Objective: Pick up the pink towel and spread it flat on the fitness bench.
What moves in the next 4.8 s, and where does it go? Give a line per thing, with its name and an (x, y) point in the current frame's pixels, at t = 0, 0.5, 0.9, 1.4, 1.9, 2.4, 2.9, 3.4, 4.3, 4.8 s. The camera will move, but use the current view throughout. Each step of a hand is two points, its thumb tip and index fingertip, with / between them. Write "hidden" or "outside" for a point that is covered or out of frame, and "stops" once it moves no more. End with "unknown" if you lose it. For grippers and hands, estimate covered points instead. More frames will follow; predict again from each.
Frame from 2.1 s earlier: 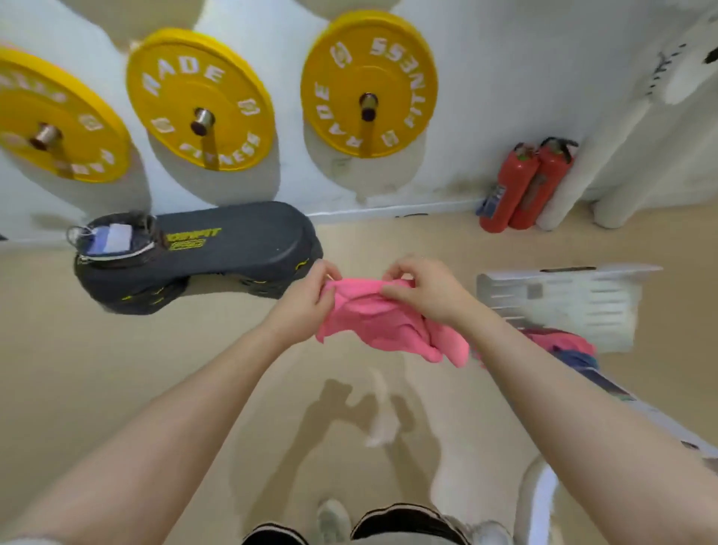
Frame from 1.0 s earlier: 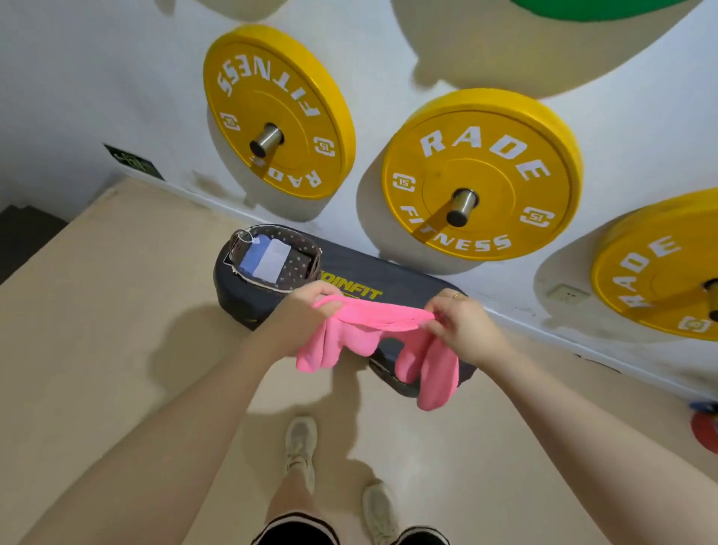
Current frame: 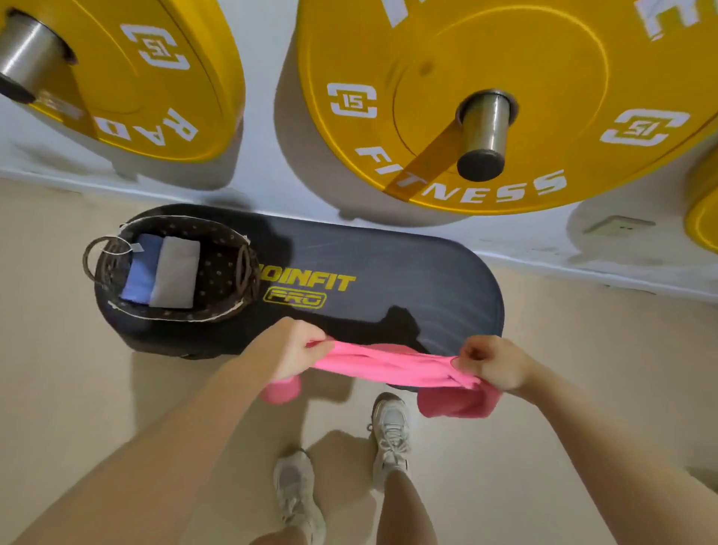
pink towel: (390, 369) (382, 330) (372, 316) (362, 321) (350, 327) (344, 335) (358, 328) (359, 314) (382, 328) (393, 333)
left hand: (335, 338)/(308, 359) (337, 275)/(328, 272) (318, 277)/(315, 259) (295, 328)/(283, 327) (265, 320)/(263, 326) (247, 333)/(235, 326) (375, 300)/(375, 289) (443, 291)/(445, 277) (468, 294)/(464, 290) (465, 285)/(478, 285)
right hand: (456, 362)/(466, 368) (435, 279)/(436, 281) (385, 264)/(388, 255) (291, 279)/(281, 274) (304, 245)/(301, 243) (296, 270)/(287, 244) (419, 290)/(420, 287) (472, 308)/(478, 308) (467, 333)/(477, 320) (486, 351)/(487, 356)

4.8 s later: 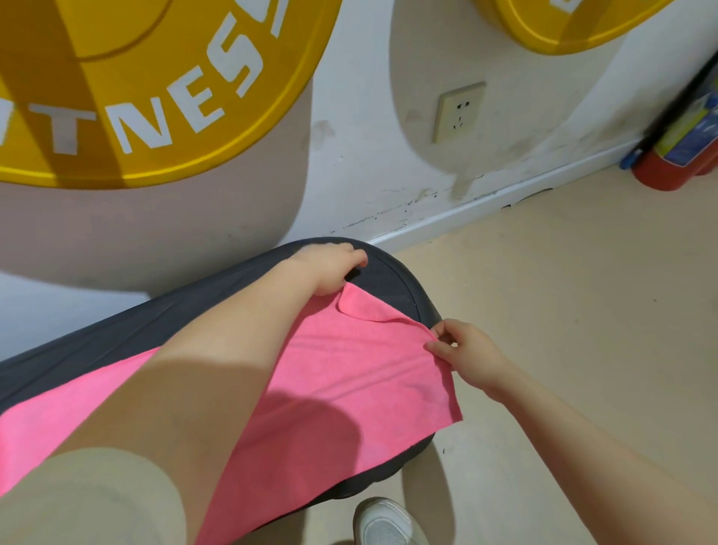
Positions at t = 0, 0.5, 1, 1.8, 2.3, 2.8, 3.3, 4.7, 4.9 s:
pink towel: (275, 410) (262, 407) (295, 385) (276, 397) (254, 400) (233, 381) (224, 385) (195, 436) (196, 435)
left hand: (340, 272)/(359, 264) (344, 295)/(348, 296) (332, 221)/(338, 219) (186, 324)/(174, 322) (221, 326)/(212, 307) (425, 333)/(424, 325) (411, 323)/(410, 328) (99, 510)/(109, 516) (100, 510)/(106, 512)
right hand: (426, 341)/(430, 346) (429, 334)/(429, 339) (434, 355)/(442, 356) (318, 271)/(313, 264) (368, 279)/(380, 253) (442, 340)/(436, 331) (409, 276)/(416, 287) (116, 349)/(114, 349) (125, 345)/(125, 348)

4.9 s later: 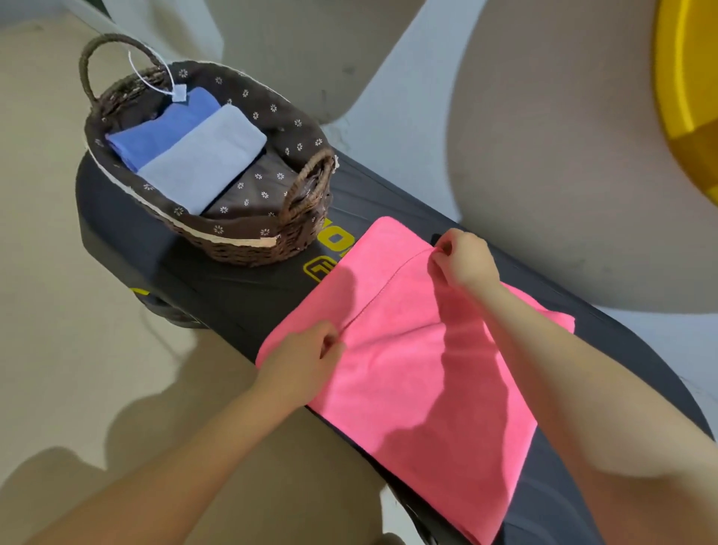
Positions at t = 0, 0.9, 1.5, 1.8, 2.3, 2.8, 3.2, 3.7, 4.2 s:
pink towel: (421, 369) (421, 368) (420, 358) (398, 353) (380, 339) (374, 333) (375, 328) (376, 337) (378, 347)
left hand: (343, 335)/(338, 337) (342, 342)/(343, 346) (333, 332)/(330, 339) (294, 318)/(287, 329) (277, 291)/(265, 302) (264, 304)/(254, 307) (259, 293)/(247, 300) (263, 290)/(255, 300) (266, 331)/(250, 322)
right hand: (447, 252)/(438, 251) (425, 256)/(418, 248) (425, 215)/(426, 215) (396, 215)/(391, 221) (394, 208)/(401, 211) (460, 357)/(469, 361) (342, 474)/(402, 443) outside/(425, 479) (419, 493)/(434, 495)

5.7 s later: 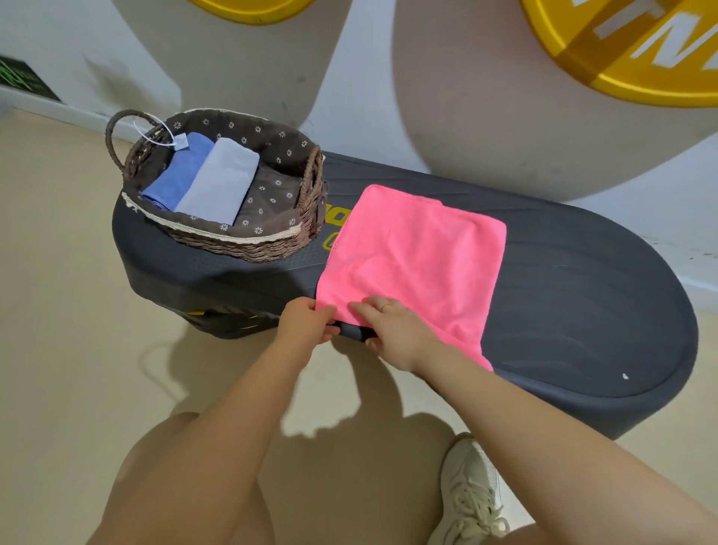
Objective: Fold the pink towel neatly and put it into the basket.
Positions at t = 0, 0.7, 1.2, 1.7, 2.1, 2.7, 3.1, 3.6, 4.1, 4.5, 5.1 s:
pink towel: (413, 270) (484, 233) (486, 220) (540, 184) (497, 265) (493, 299) (488, 293) (497, 291) (491, 290) (492, 290) (508, 283)
left hand: (332, 303)/(333, 314) (387, 148)/(379, 155) (397, 42)/(400, 39) (421, 173)/(426, 175) (391, 286)/(383, 290) (419, 243)/(427, 248) (435, 217)/(425, 231) (440, 218)/(438, 198) (471, 291)/(455, 239) (523, 321)/(520, 260) (536, 252)/(542, 240)
right hand: (371, 337)/(351, 299) (620, 279)/(602, 273) outside (666, 257)/(661, 243) (602, 352)/(610, 361) (612, 314)/(601, 315) (607, 297)/(593, 299) (596, 268)/(600, 253) (559, 309)/(587, 290) (573, 321)/(594, 328) (572, 270)/(568, 252)

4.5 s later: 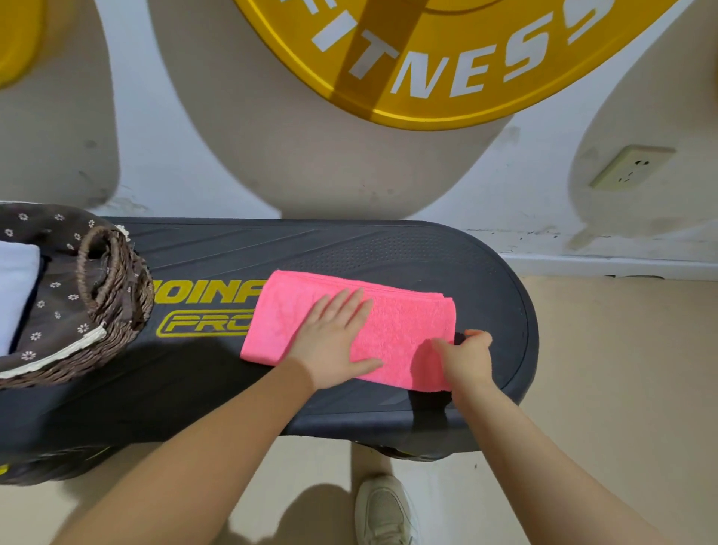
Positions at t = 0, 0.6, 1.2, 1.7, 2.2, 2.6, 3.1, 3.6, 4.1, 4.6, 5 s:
pink towel: (353, 329) (359, 324) (323, 325) (328, 321) (329, 322) (326, 323) (292, 313) (291, 317) (291, 320) (291, 320) (210, 286)
left hand: (382, 359)/(372, 292) (374, 286)/(382, 269) (296, 310)/(279, 282) (311, 326)/(305, 299) (329, 329)/(313, 286) (328, 341)/(328, 307) (287, 288)/(295, 289) (279, 334)/(284, 292) (295, 357)/(286, 293) (302, 356)/(279, 294) (201, 311)/(178, 248)
right hand: (433, 337)/(455, 336) (409, 296)/(404, 277) (326, 311)/(334, 281) (305, 344)/(348, 274) (336, 359)/(354, 330) (356, 331)/(361, 325) (281, 320)/(282, 298) (282, 334)/(296, 283) (291, 310)/(296, 281) (285, 333)/(307, 333) (215, 313)/(217, 294)

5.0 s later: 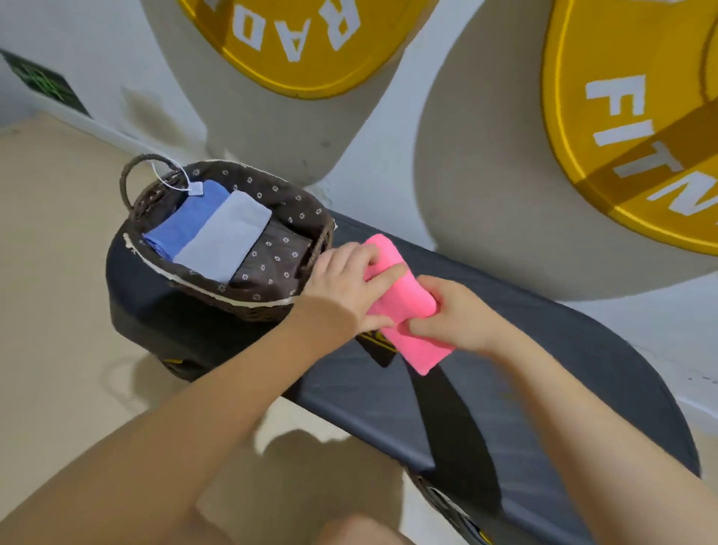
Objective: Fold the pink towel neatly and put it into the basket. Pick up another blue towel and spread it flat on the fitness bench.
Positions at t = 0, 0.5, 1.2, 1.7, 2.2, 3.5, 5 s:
pink towel: (404, 303) (284, 229) (252, 245) (242, 251) (225, 225) hidden hidden
left hand: (390, 321)/(397, 264) (269, 228)/(247, 202) (235, 255)/(217, 229) (218, 269)/(214, 212) (181, 211)/(182, 197) unknown
right hand: (401, 328)/(409, 313) (305, 220)/(281, 197) (270, 220)/(276, 212) (231, 274)/(264, 223) (238, 225)/(272, 219) unknown

